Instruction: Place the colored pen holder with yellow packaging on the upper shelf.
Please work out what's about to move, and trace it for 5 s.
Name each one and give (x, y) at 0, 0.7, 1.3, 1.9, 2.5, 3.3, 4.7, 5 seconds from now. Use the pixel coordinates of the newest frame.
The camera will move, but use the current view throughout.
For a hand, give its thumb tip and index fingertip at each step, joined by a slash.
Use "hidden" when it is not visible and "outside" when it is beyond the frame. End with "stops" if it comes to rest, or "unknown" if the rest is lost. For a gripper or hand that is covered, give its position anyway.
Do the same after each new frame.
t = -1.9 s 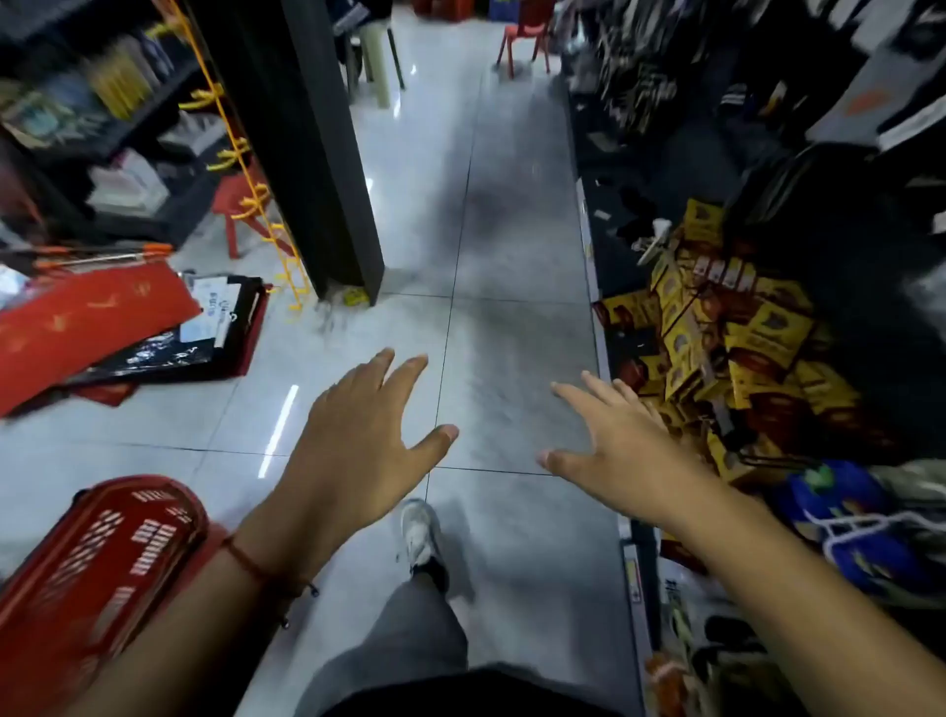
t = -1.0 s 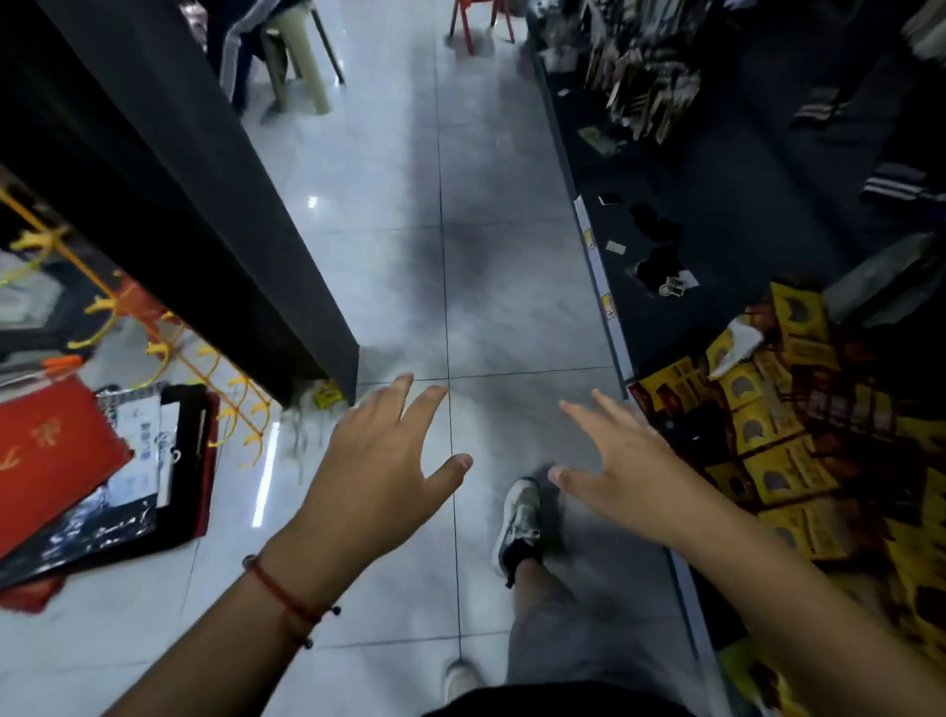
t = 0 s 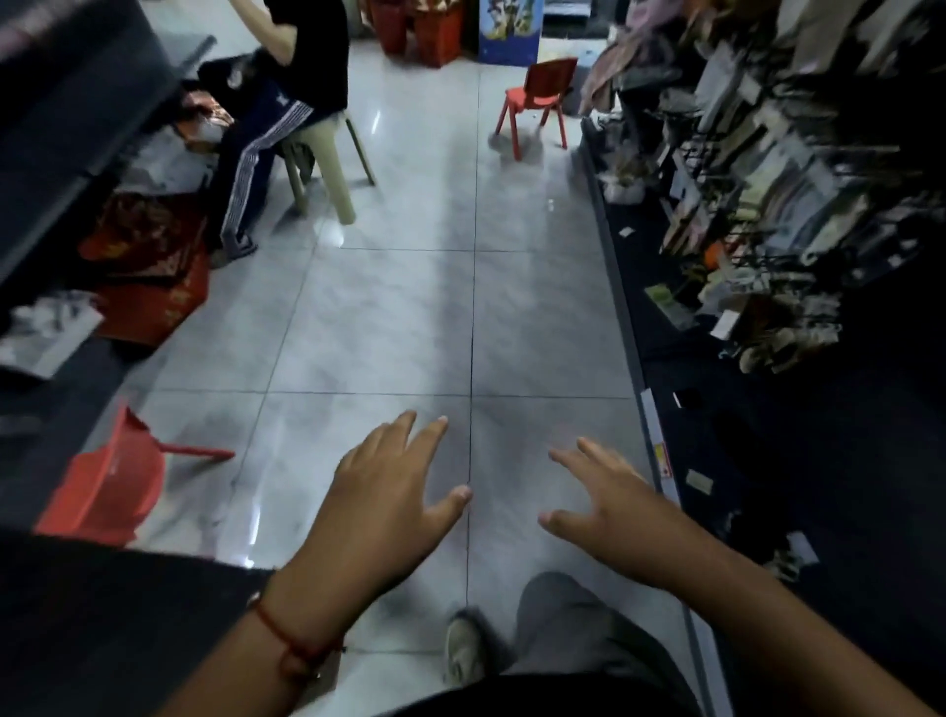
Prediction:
left hand: (472, 481)/(445, 403) (391, 163)/(362, 132) (256, 68)/(228, 52) (89, 71)/(36, 74) outside outside outside outside
right hand: (537, 513)/(545, 441) (435, 163)/(431, 149) (304, 71)/(296, 64) (106, 47)/(80, 48) outside outside outside outside

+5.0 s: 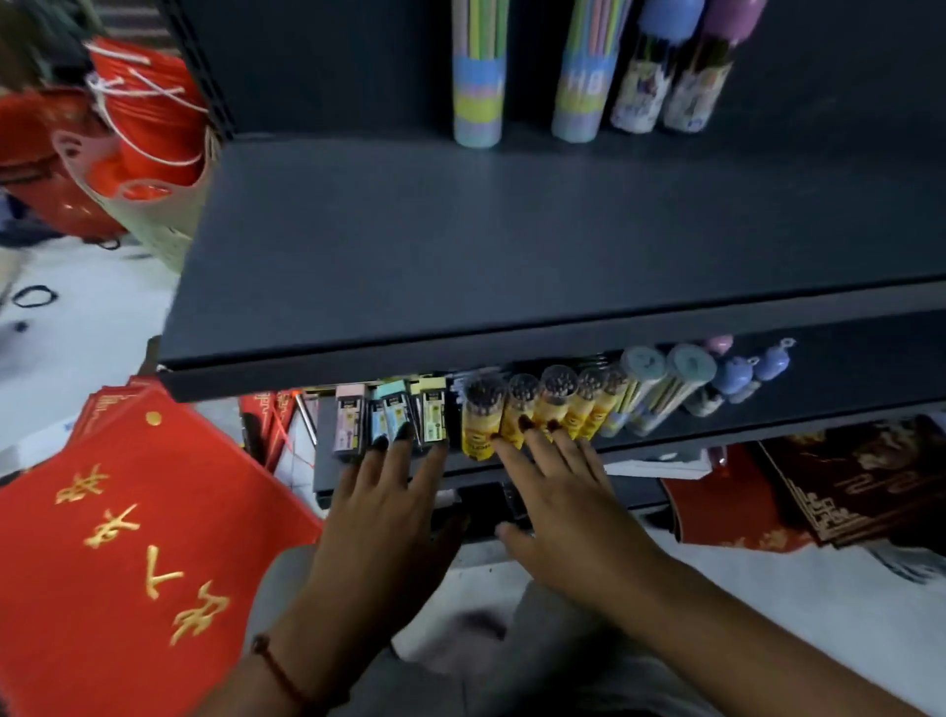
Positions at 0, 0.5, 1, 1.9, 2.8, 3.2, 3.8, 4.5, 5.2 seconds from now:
yellow colored pencil tube: (480, 417) (480, 417) (481, 470) (362, 153) (398, 37) (395, 27) stops
yellow colored pencil tube: (517, 409) (517, 409) (517, 409) (517, 409) (517, 409) (517, 409) (517, 409) (504, 449) (447, 502)
left hand: (463, 523)/(437, 463) (468, 490)/(453, 440) (496, 541)/(484, 506) (427, 275)/(368, 179) (434, 92)/(380, 71) (385, 346)/(365, 253) (483, 507)/(465, 438) (512, 498)/(505, 438) (489, 557)/(465, 488)
right hand: (491, 512)/(492, 422) (463, 439)/(475, 372) (460, 525)/(468, 480) (363, 337)/(361, 256) (423, 134)/(427, 147) (445, 339)/(423, 266) (505, 451)/(512, 395) (509, 462)/(502, 441) (465, 645)/(486, 511)

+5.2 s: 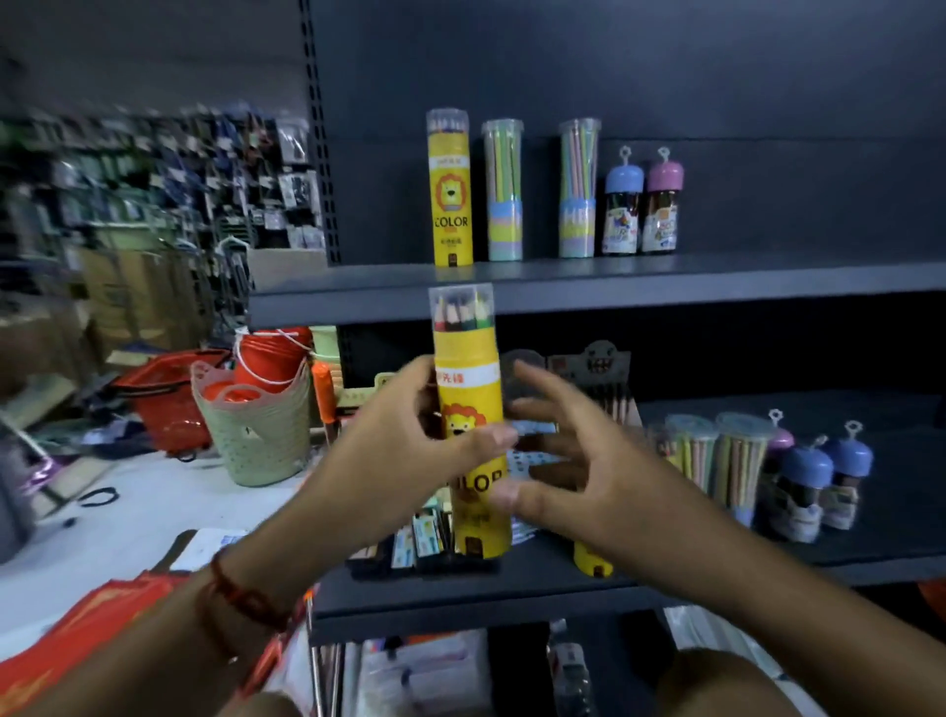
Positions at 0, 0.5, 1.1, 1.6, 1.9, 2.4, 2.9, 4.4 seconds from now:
yellow colored pencil tube: (471, 421) (384, 212) (404, 193) (404, 196) (410, 194) (409, 196) (411, 184) (411, 184)
yellow colored pencil tube: (592, 471) (592, 471) (592, 471) (592, 471) (592, 471) (592, 471) (592, 471) (552, 543)
left hand: (520, 438)/(491, 378) (409, 208)/(396, 170) (414, 208)/(397, 185) (416, 211)/(400, 213) (422, 211)/(407, 208) (412, 212)/(393, 235) (452, 302)/(437, 266) (585, 568)/(546, 483)
right hand: (489, 497)/(510, 347) (390, 308)/(410, 187) (392, 248)/(397, 216) (396, 249)/(405, 237) (402, 248)/(406, 244) (404, 248)/(411, 232) (472, 330)/(462, 240) (543, 503)/(554, 463)

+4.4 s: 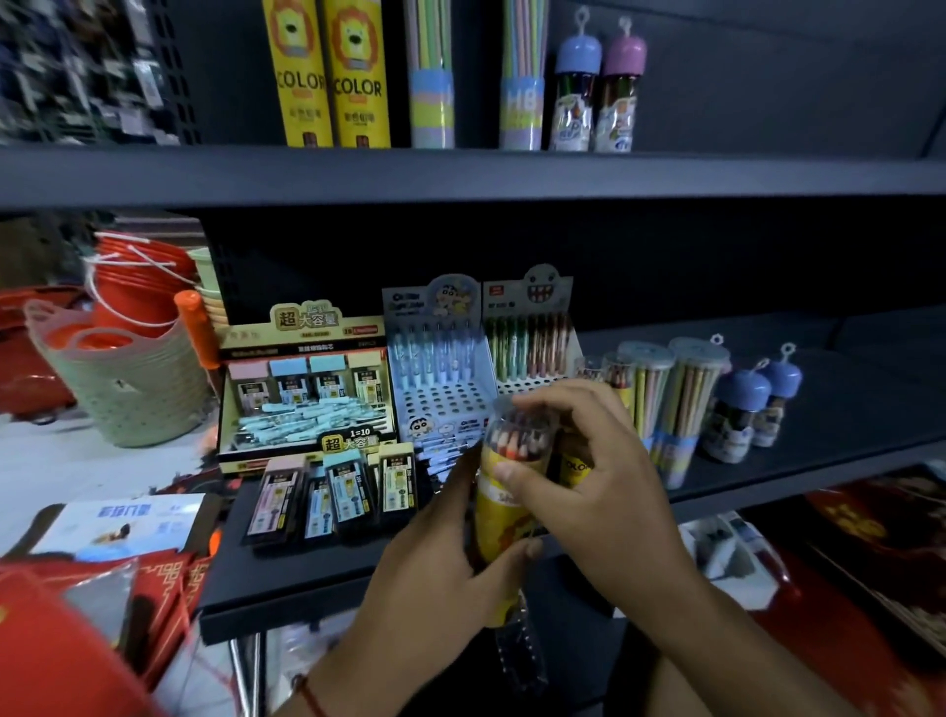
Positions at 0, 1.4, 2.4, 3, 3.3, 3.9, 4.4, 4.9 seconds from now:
yellow colored pencil tube: (510, 510) outside (221, 22) outside outside stops
yellow colored pencil tube: (588, 375) (588, 375) (588, 375) (588, 375) (588, 375) (588, 375) (588, 375) (570, 456)
left hand: (549, 534)/(500, 436) outside (256, 51)/outside (241, 29)/(214, 39) (267, 94)/outside (503, 454)/(479, 379) (504, 495)/(489, 431) (511, 502)/(493, 438)
right hand: (498, 462)/(512, 412) outside (228, 92)/(207, 53) (238, 60)/(250, 63) (298, 131)/outside (565, 431)/(574, 339) (562, 436)/(580, 383) (545, 432)/(555, 394)

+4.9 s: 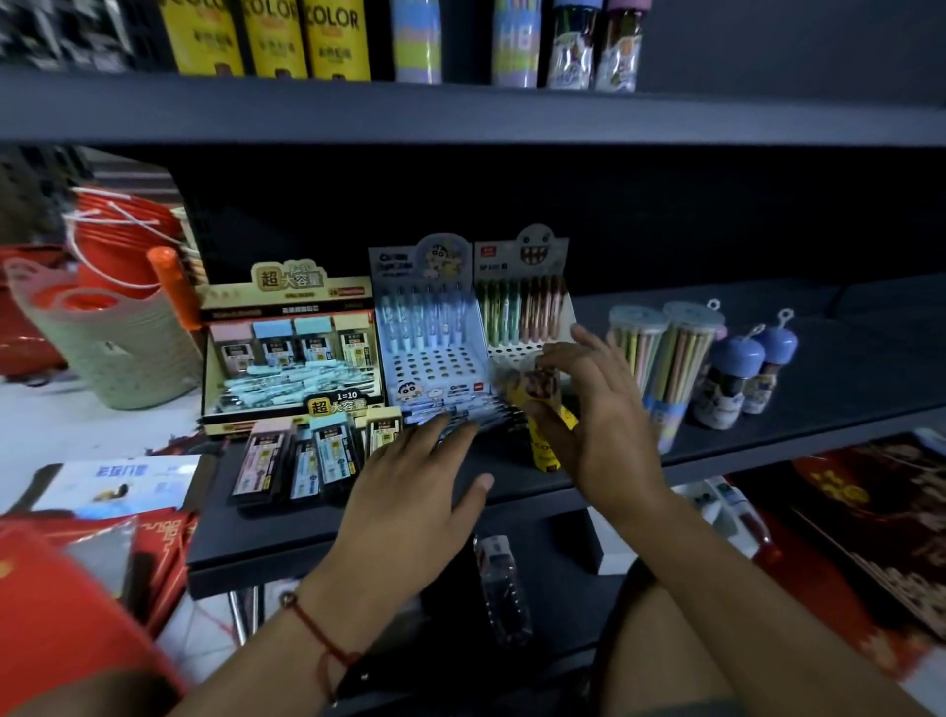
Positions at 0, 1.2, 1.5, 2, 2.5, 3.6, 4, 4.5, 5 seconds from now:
yellow colored pencil tube: (545, 420) outside outside outside outside (113, 7) stops
yellow colored pencil tube: (473, 460) (473, 460) (473, 460) (473, 460) (473, 460) (473, 460) (473, 460) (484, 475) (424, 540)
left hand: (493, 466)/(477, 402) outside outside outside outside (372, 495)/(350, 429) (448, 525)/(434, 465) (444, 532)/(425, 482) (436, 515)/(439, 504)
right hand: (530, 397)/(541, 358) (143, 237)/(95, 97) outside (60, 2)/(89, 11) (98, 25)/(121, 35) (460, 474)/(450, 387) (496, 473)/(495, 417) (498, 481)/(506, 449) (432, 557)/(465, 523)

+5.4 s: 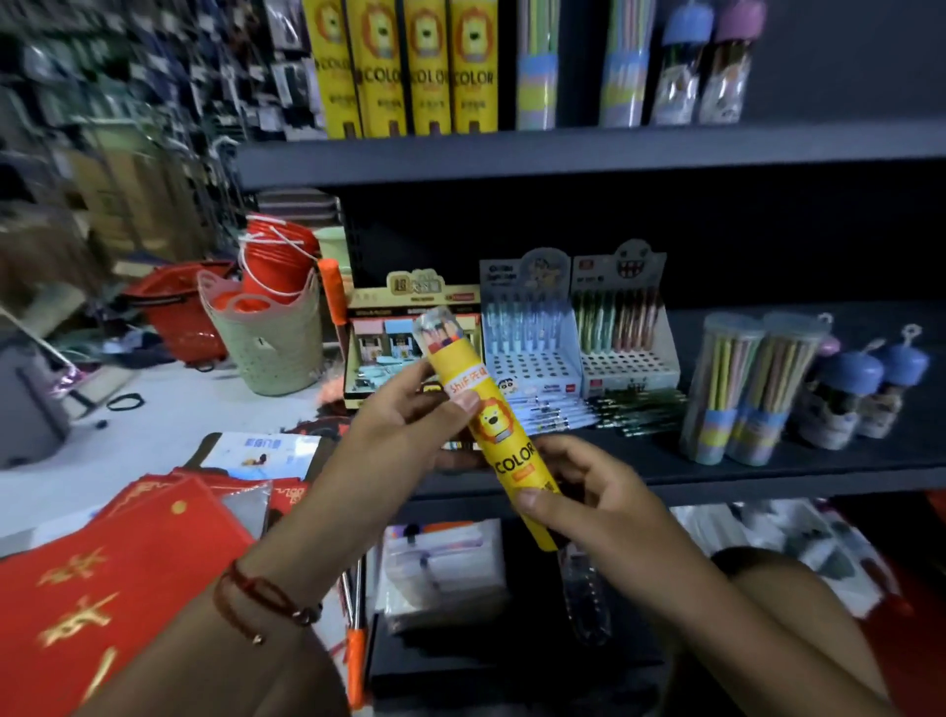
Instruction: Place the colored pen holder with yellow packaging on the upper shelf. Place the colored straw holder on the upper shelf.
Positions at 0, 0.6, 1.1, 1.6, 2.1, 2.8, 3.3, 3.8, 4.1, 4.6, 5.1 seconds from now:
yellow colored pencil tube: (491, 426) outside outside (317, 5) outside stops
clear tube of pastel straws: (720, 387) (720, 387) (720, 387) (720, 387) (720, 387) (720, 387) (720, 387) (735, 406) (788, 424) (764, 247) outside
left hand: (470, 399)/(473, 366) outside outside (338, 33)/outside (303, 36)/(296, 1) (560, 391)/(537, 341) (708, 398)/(693, 333) (741, 422)/(722, 362) (866, 417)/(819, 384) (843, 172)/(814, 198) outside
right hand: (513, 493)/(516, 455) (359, 39)/outside (317, 61)/(344, 41) (323, 78)/(340, 71) (313, 54)/(328, 1) (595, 391)/(589, 307) (715, 372)/(735, 300) (746, 380)/(768, 340) (815, 345)/(855, 284) (775, 330)/(766, 249) (682, 7)/outside

